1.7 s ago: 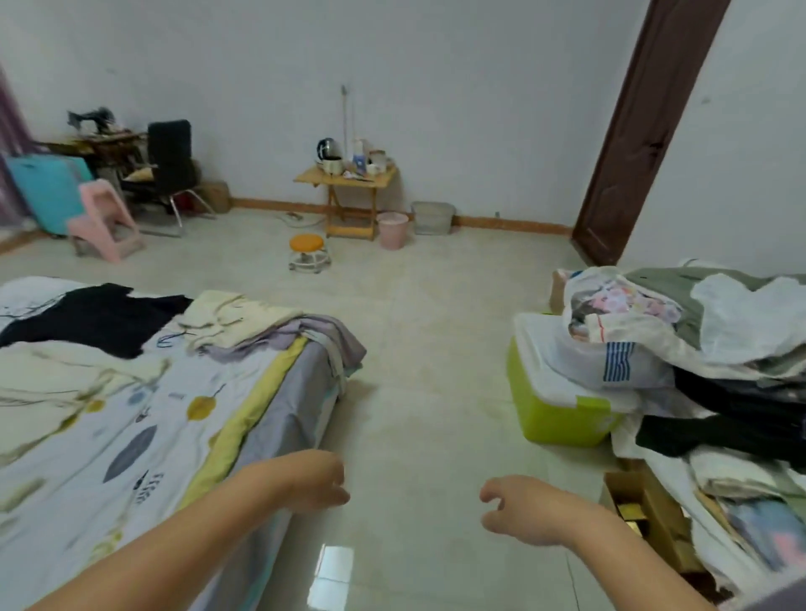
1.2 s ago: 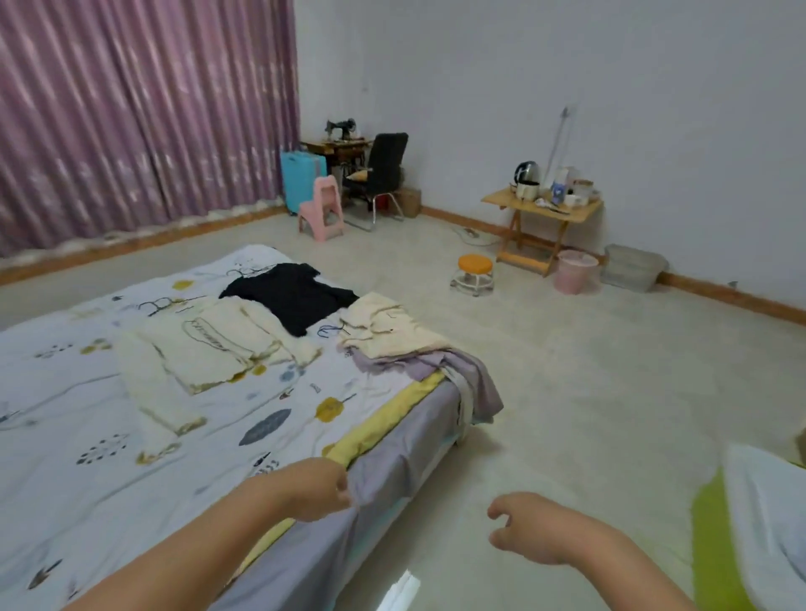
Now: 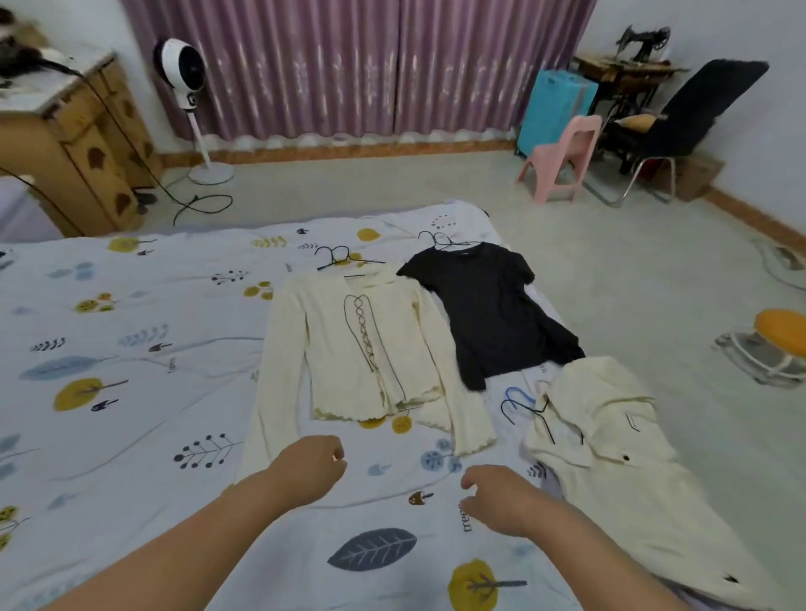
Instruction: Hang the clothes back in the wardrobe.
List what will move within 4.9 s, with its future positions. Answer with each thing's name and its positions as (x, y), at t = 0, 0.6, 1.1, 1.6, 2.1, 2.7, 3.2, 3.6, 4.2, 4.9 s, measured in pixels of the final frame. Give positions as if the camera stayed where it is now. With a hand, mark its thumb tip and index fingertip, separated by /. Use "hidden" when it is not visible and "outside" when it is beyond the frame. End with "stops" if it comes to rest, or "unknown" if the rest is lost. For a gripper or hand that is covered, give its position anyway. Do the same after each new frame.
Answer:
cream lace-up top on hanger: (365, 346) (365, 346) (365, 346) (356, 322) (353, 318) (354, 337) (282, 308) outside hidden hidden
left hand: (343, 452)/(342, 450) (346, 341)/(334, 327) (343, 334)/(331, 317) (339, 344)/(331, 332) (338, 342)/(330, 330) (341, 348)/(334, 340) (283, 256)/(288, 269) (9, 152)/(30, 156) unknown
right hand: (459, 490)/(459, 472) (419, 359)/(415, 355) (373, 278)/(377, 264) (360, 279)/(369, 267) (360, 277)/(368, 270) (350, 299)/(359, 307) (285, 272)/(296, 276) (171, 304)/(172, 289) unknown

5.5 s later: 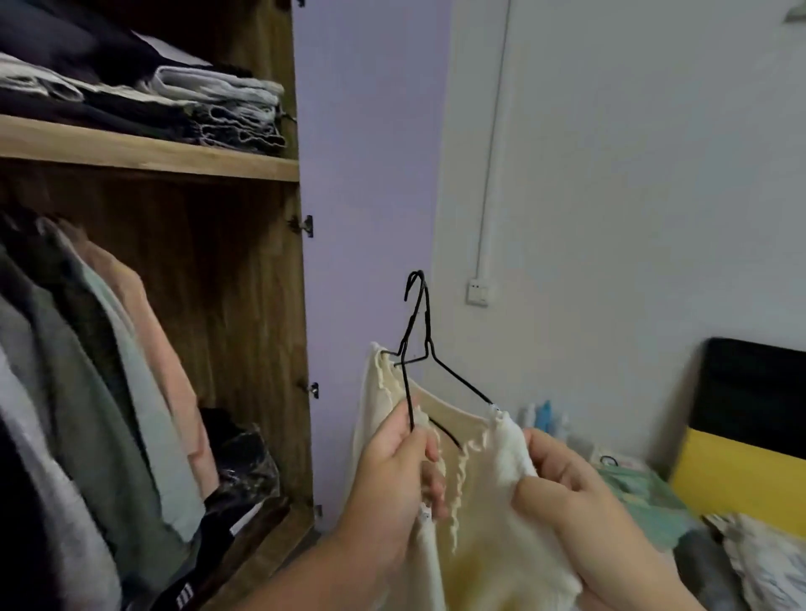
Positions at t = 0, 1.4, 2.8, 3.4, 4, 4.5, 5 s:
cream lace-up top on hanger: (403, 517) (185, 296) (159, 311) (184, 338) (184, 338) hidden hidden
cream frilled cardigan on hanger: (497, 517) (234, 271) (166, 287) (168, 285) (168, 285) hidden hidden
left hand: (421, 426)/(442, 397) (172, 240)/(194, 231) (115, 234)/(110, 238) (118, 332)/(106, 328) (136, 509)/(104, 530) outside unknown
right hand: (508, 515)/(469, 474) (245, 271)/(236, 264) (136, 258)/(132, 262) (211, 349)/(213, 355) (219, 438)/(211, 445) outside unknown

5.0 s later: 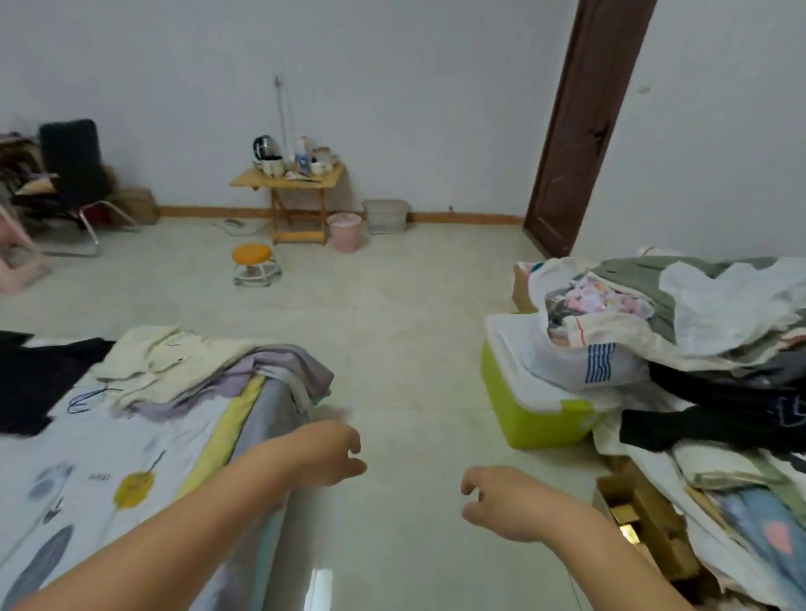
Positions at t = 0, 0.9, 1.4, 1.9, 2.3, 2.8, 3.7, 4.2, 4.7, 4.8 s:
cream polo shirt on hanger: (170, 362) (170, 362) (170, 362) (170, 362) (170, 362) (188, 339) (231, 243) (309, 221) (411, 248) (434, 250)
lilac shirt on blue hanger: (258, 375) (258, 375) (258, 375) (258, 375) (257, 361) (256, 343) (203, 311) (257, 240) (346, 230) (364, 231)
left hand: (364, 459)/(356, 450) (193, 399)/(188, 408) (111, 368)/(115, 375) (135, 391)/(140, 389) (152, 400)/(147, 412) (153, 350)/(154, 350) (203, 233)/(201, 235) (247, 185)/(250, 200) (351, 192)/(353, 196) (370, 197)/(371, 206)
right hand: (459, 500)/(456, 480) (285, 371)/(287, 372) (196, 345)/(192, 352) (180, 363)/(176, 367) (190, 393)/(178, 388) (190, 367)/(178, 360) (258, 202)/(261, 172) (350, 174)/(347, 166) (469, 208)/(472, 209) (488, 202)/(484, 201)

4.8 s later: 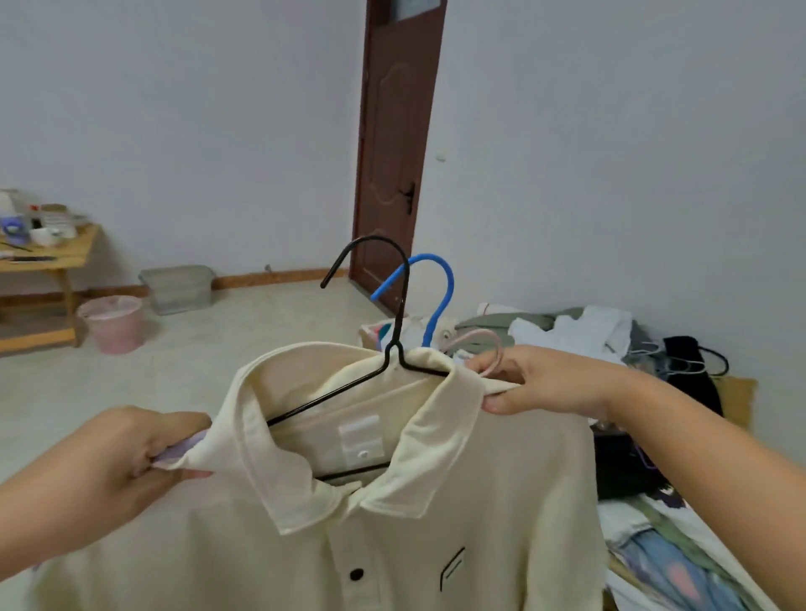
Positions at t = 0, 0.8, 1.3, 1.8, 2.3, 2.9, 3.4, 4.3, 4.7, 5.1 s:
cream polo shirt on hanger: (378, 517) (547, 600) outside hidden hidden hidden hidden hidden hidden outside
lilac shirt on blue hanger: (183, 448) (418, 439) (541, 498) hidden hidden hidden hidden hidden hidden hidden
left hand: (206, 466)/(206, 456) (434, 463)/(431, 463) (562, 551)/(554, 519) unknown
right hand: (475, 413)/(464, 409) (684, 389)/(710, 345) outside unknown

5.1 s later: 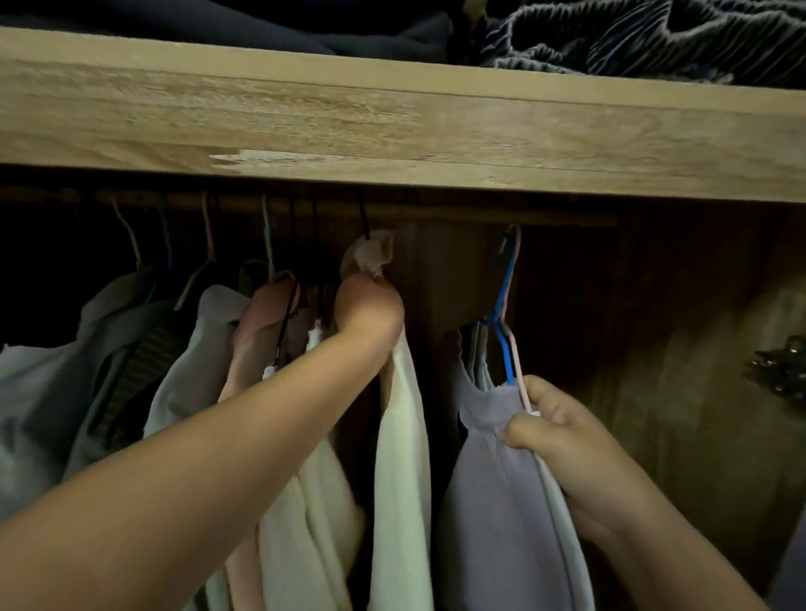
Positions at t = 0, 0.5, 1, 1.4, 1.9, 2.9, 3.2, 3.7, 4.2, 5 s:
cream polo shirt on hanger: (397, 447) (362, 455) (342, 469) (342, 469) (342, 469) (342, 469) (342, 469) (342, 469) (342, 469) hidden
lilac shirt on blue hanger: (504, 504) (470, 476) (424, 467) (425, 455) (400, 448) (357, 522) (366, 554) outside outside hidden
pale blue shirt on pink hanger: (567, 535) (531, 480) (498, 450) (495, 436) (482, 433) (432, 505) (419, 519) (422, 574) (422, 574) hidden
left hand: (370, 284)/(374, 281) (385, 308)/(358, 283) (425, 325)/(437, 321) (412, 301)/(421, 299) (392, 291)/(408, 281) (360, 364)/(354, 318) (373, 416)/(376, 354) outside unknown
right hand: (489, 434)/(476, 409) (463, 408)/(448, 391) (446, 350)/(431, 345) (444, 339)/(437, 312) (445, 339)/(435, 314) (421, 389)/(423, 346) (423, 483)/(433, 451) outside unknown

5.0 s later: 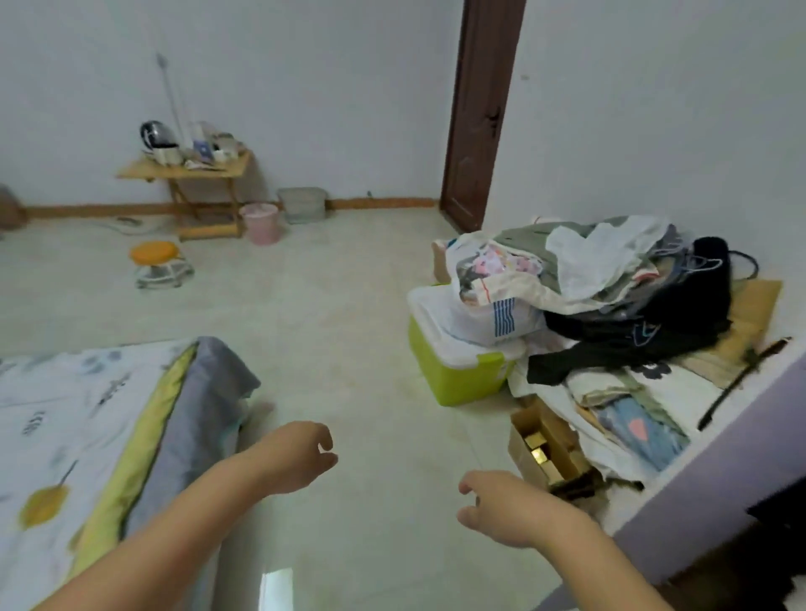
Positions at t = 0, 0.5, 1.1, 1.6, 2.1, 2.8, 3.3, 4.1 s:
left hand: (335, 448)/(331, 440) (165, 405)/(161, 412) outside outside outside outside outside outside
right hand: (453, 502)/(454, 477) (312, 386)/(310, 377) (140, 353)/(144, 357) (29, 325)/(29, 330) outside outside outside outside

